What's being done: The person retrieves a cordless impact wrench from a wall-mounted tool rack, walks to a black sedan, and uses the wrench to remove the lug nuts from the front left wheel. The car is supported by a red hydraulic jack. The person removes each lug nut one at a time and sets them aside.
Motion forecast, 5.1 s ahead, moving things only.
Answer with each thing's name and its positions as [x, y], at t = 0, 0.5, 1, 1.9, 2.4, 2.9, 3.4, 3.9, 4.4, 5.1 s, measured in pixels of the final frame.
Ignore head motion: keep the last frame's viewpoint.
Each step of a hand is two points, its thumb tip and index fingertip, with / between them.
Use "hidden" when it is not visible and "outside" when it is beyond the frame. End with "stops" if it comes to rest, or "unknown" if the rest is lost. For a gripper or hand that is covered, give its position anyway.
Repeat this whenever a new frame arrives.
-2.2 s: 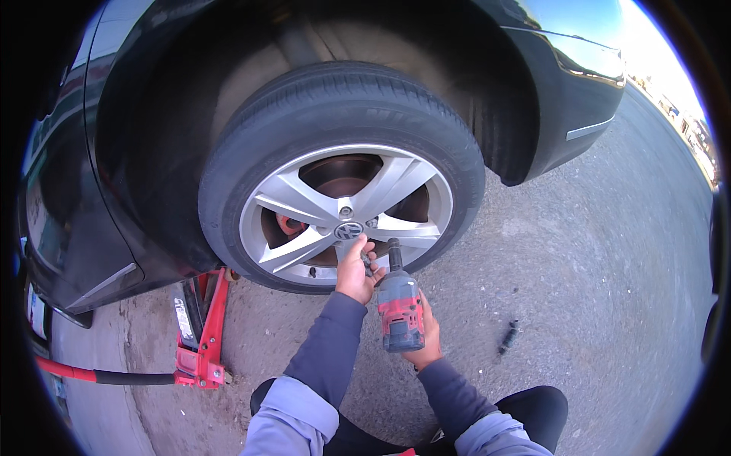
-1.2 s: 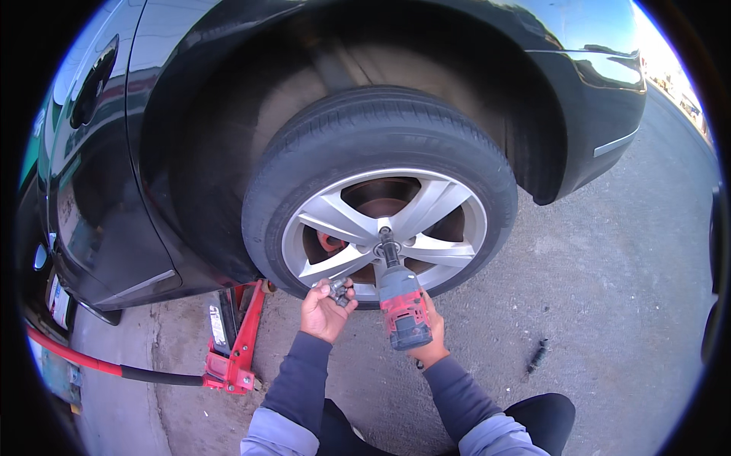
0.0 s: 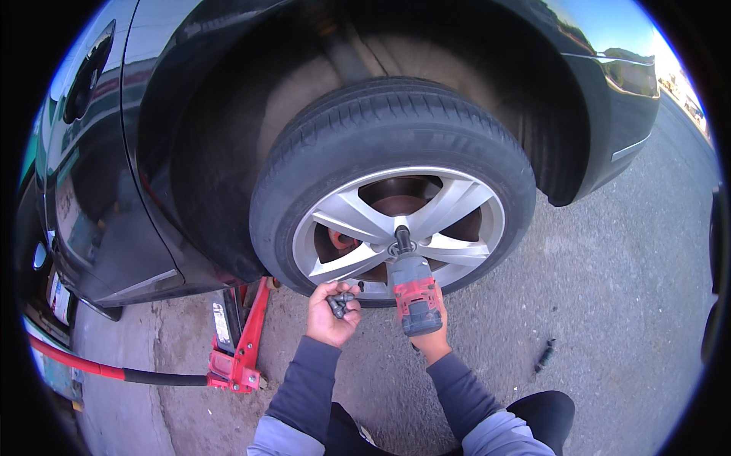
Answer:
red and gray cordless impact wrench: [413, 293] [411, 294] [413, 294] [414, 295] [415, 295] [415, 294] [435, 286] [447, 283] [458, 279] [437, 286]
bunch of metal lug bolts: [339, 303] [379, 301] [384, 301] [388, 304] [390, 304] [372, 303] [353, 301] [228, 361] [229, 362] [223, 365]
black battery pack: hidden hidden hidden hidden [468, 317] [428, 329] [394, 338] [402, 333] [406, 332] [393, 332]
left hand: [331, 283]/[343, 285] [376, 273]/[387, 281] [384, 270]/[398, 274] [393, 276]/[402, 284] [393, 278]/[408, 282] [396, 277]/[401, 286] [365, 277]/[371, 285] [236, 360]/[235, 361] [237, 364]/[229, 360] [360, 312]/[352, 287]
right hand: [398, 308]/[415, 283] [392, 310]/[399, 291] [389, 317]/[402, 294] [388, 320]/[405, 294] [410, 317]/[424, 291] [396, 317]/[410, 294] [407, 304]/[411, 286] [422, 297]/[425, 282] [431, 293]/[432, 282] [406, 303]/[415, 282]

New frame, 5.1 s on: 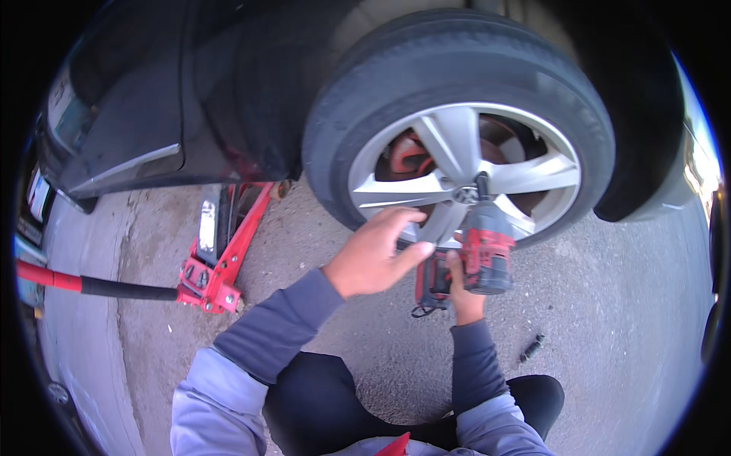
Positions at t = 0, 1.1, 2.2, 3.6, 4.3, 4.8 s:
red and gray cordless impact wrench: [487, 246] [467, 245] stops
left hand: [418, 250]/[408, 219] [499, 242]/[486, 196] [493, 239]/[485, 197] [487, 234]/[480, 195] stops
right hand: [450, 254]/[463, 235] [437, 257]/[483, 228] [429, 256]/[478, 229] [433, 259]/[480, 229] [426, 260]/[476, 229] [427, 260]/[476, 228]

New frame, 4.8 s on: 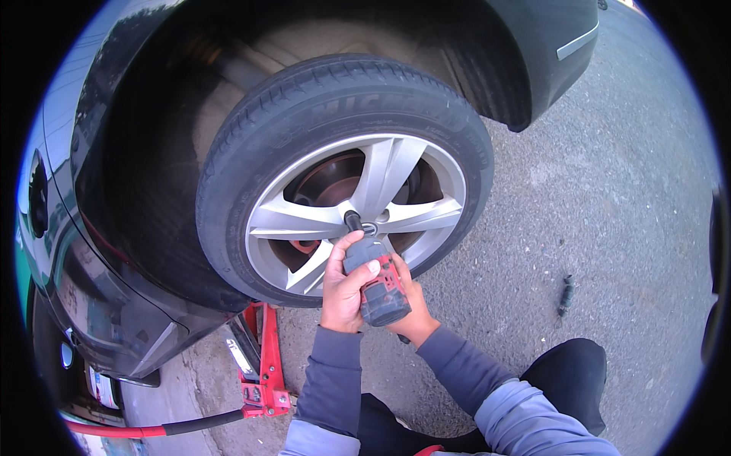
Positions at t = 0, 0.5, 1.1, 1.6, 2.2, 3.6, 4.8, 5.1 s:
red and gray cordless impact wrench: [379, 280] [380, 281] [382, 278] [382, 279] [393, 275] [430, 252] [443, 247] [443, 251]
black battery pack: hidden hidden hidden hidden hidden [408, 309] [399, 288] [393, 314]
left hand: [374, 264]/[361, 233] [374, 264]/[361, 235] [381, 264]/[365, 235] [381, 263]/[365, 234] [378, 257]/[361, 229] [404, 274]/[414, 278] [380, 269]/[388, 271] [372, 295]/[379, 295]
right hand: [366, 306]/[393, 251] [367, 305]/[393, 252] [363, 303]/[392, 254] [363, 303]/[394, 253] [371, 298]/[392, 253] [399, 300]/[404, 280] [413, 300]/[411, 292] [406, 296]/[407, 282]

